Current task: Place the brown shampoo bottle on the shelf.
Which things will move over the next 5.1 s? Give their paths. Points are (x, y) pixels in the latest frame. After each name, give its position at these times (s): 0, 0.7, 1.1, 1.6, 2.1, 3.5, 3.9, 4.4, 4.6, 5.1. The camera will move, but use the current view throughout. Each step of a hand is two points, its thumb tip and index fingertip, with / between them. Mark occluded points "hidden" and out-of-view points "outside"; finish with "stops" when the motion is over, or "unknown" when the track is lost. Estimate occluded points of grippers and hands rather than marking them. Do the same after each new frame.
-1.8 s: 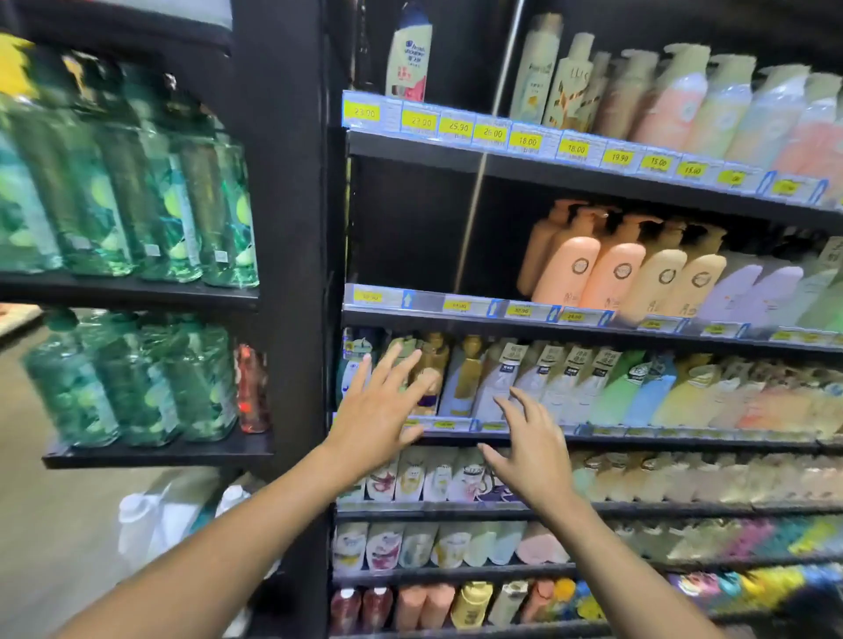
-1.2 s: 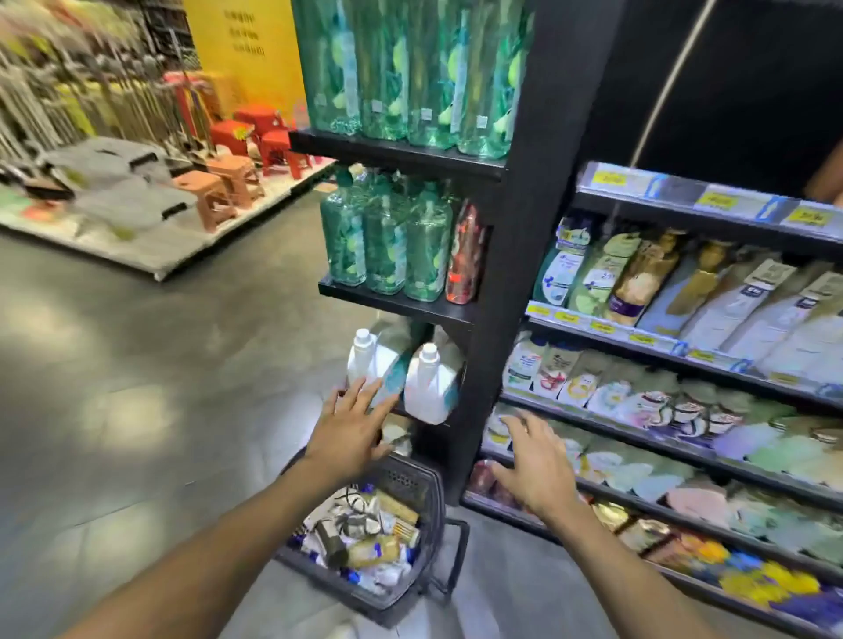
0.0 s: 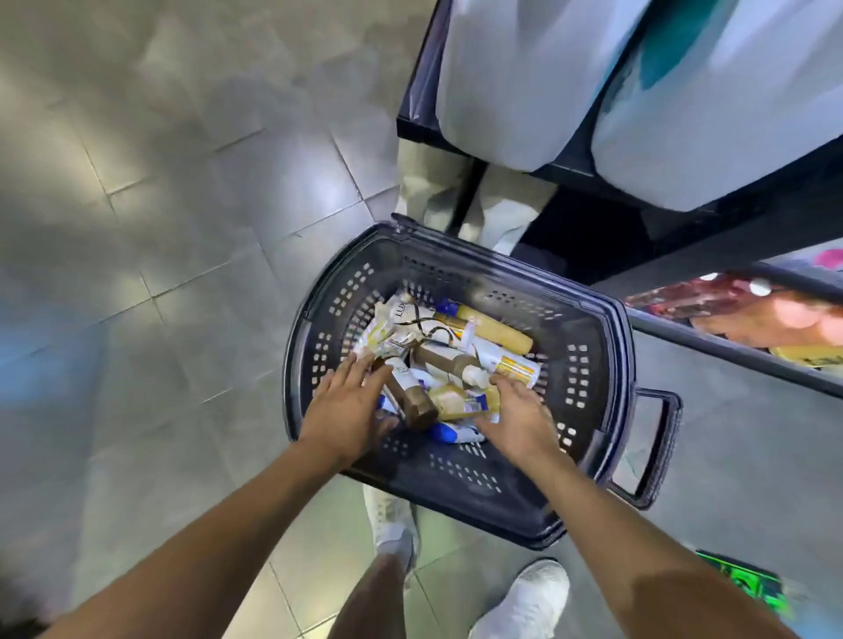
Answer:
brown Spes pump bottle: (410, 394) (410, 394) (412, 395) (406, 392) (449, 387) hidden hidden hidden hidden hidden
brown Spes pump bottle: (448, 364) (447, 360) (498, 374) (530, 382) (626, 392) hidden hidden hidden hidden hidden
left hand: (399, 415)/(389, 359) (388, 396)/(380, 363) (408, 368)/(388, 382) (411, 361)/(385, 381) (466, 387)/(438, 345) unknown
right hand: (474, 418)/(493, 380) (453, 379)/(472, 348) (504, 394)/(535, 350) (533, 400)/(569, 352) (648, 423)/(706, 358) unknown

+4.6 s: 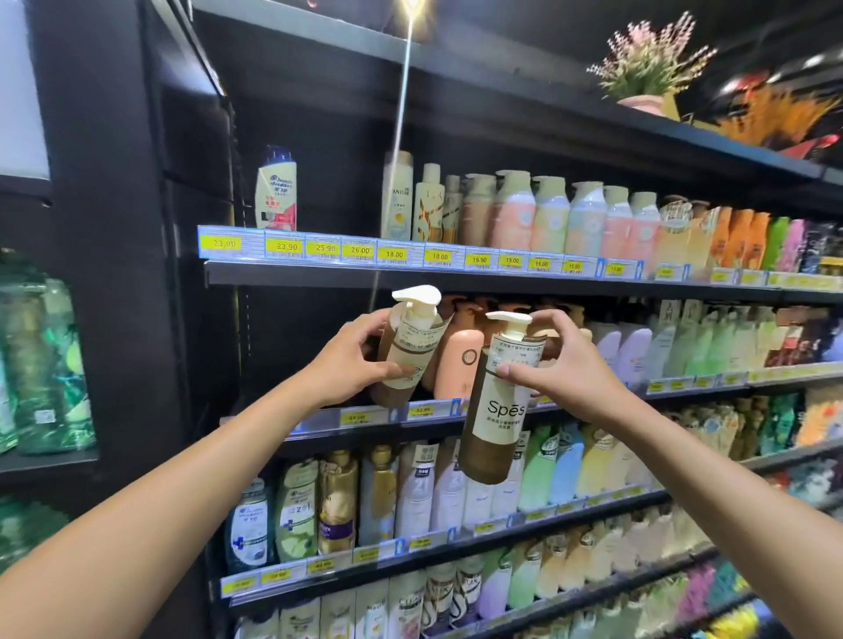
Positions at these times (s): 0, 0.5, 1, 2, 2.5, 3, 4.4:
brown Spes pump bottle: (501, 402) (521, 389) (514, 389) (441, 339) (432, 342) (432, 347) (420, 350)
left hand: (403, 371)/(408, 314) (420, 370)/(412, 337) (415, 352)/(392, 362) (426, 372)/(419, 332) (420, 373)/(413, 332) (420, 377)/(413, 340) (413, 380)/(404, 357)
right hand: (498, 374)/(523, 328) (519, 363)/(540, 318) (512, 365)/(533, 320) (441, 329)/(460, 286) (432, 335)/(446, 291) (433, 342)/(445, 297) (428, 361)/(448, 327)

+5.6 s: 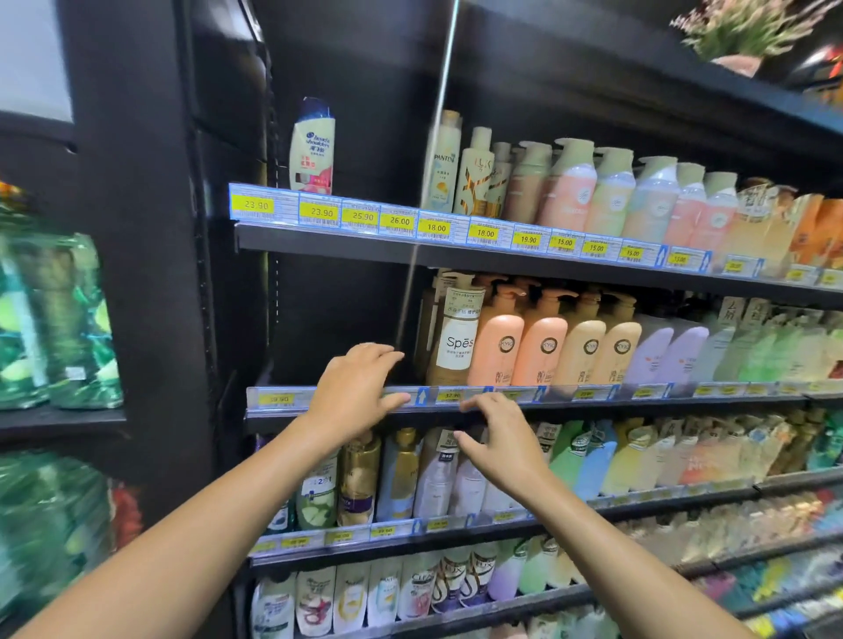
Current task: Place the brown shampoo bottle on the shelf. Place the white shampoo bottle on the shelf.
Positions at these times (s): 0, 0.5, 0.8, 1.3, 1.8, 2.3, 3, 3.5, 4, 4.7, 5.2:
left hand: (409, 395)/(399, 350) outside/(282, 566) outside outside outside outside outside outside outside outside outside
right hand: (458, 433)/(462, 411) (397, 630)/(401, 546) outside outside outside outside outside outside outside outside outside

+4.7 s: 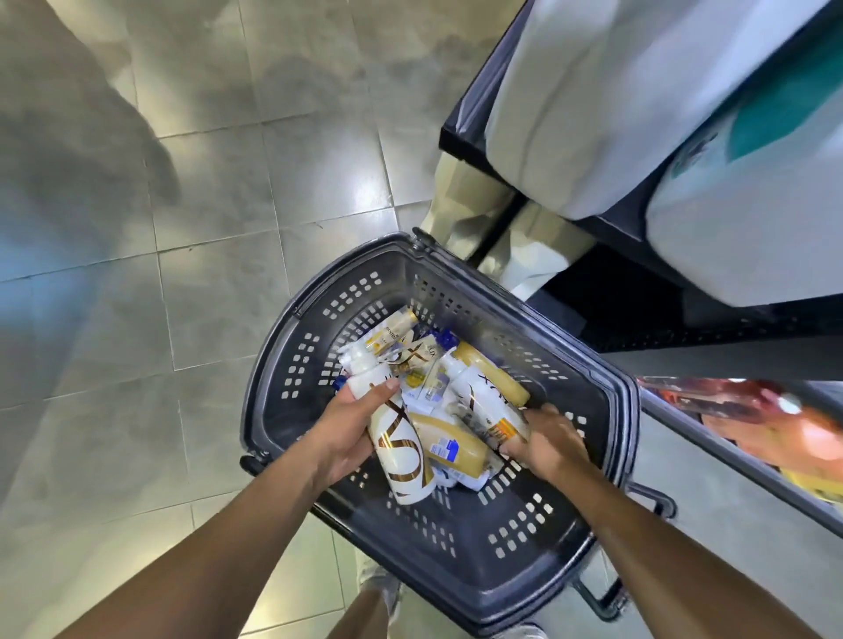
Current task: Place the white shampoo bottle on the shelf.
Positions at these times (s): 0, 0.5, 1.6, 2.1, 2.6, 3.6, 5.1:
white Lux pump bottle with gold swirls: (393, 435) (635, 512) hidden hidden hidden hidden hidden
white Lux pump bottle with gold label: (485, 404) (732, 363) hidden hidden hidden hidden hidden
left hand: (399, 388)/(403, 380) outside/(677, 326) unknown
right hand: (503, 446)/(522, 425) outside/(807, 458) unknown

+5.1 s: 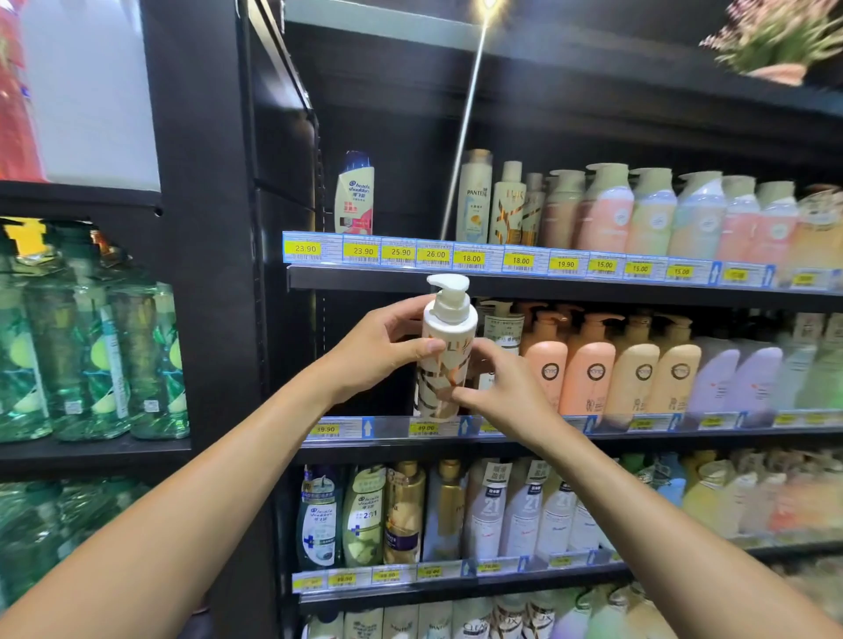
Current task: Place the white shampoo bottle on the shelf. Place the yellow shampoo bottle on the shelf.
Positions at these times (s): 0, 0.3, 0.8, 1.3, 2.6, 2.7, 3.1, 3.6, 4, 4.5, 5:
left hand: (442, 345)/(448, 300) (440, 366)/(437, 319) (434, 361)/(435, 310) (437, 358)/(439, 313) (441, 359)/(435, 339) (441, 358)/(435, 339) (440, 361)/(429, 340) (373, 525)/(374, 450) outside outside outside
right hand: (443, 393)/(450, 354) (438, 392)/(448, 349) (432, 389)/(441, 349) (434, 388)/(445, 351) (438, 400)/(455, 368) (439, 400)/(454, 370) (442, 403)/(456, 379) (433, 560)/(447, 485) outside outside outside

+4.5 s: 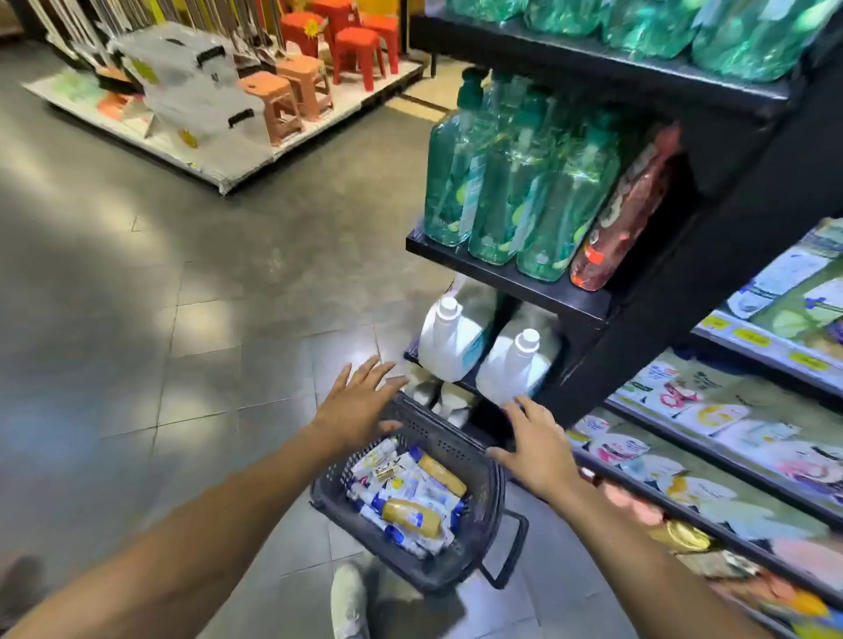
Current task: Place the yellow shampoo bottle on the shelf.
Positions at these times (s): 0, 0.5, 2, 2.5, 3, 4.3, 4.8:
yellow bottle with blue pump: (410, 516) (410, 516) (411, 490) (383, 494) (379, 487) (440, 347) (670, 270)
yellow bottle with blue pump: (440, 473) (440, 473) (440, 473) (432, 468) (429, 489) (531, 389) (815, 324)
left hand: (399, 424)/(403, 376) (386, 481)/(388, 444) (401, 468)/(400, 476) (380, 480)/(377, 480) (380, 481)/(377, 473) (452, 351)/(454, 334) (736, 247)/(745, 214)
right hand: (482, 448)/(499, 402) (438, 485)/(442, 453) (410, 517)/(422, 497) (435, 480)/(437, 471) (433, 488)/(435, 490) (504, 401)/(522, 383) (824, 331)/outside

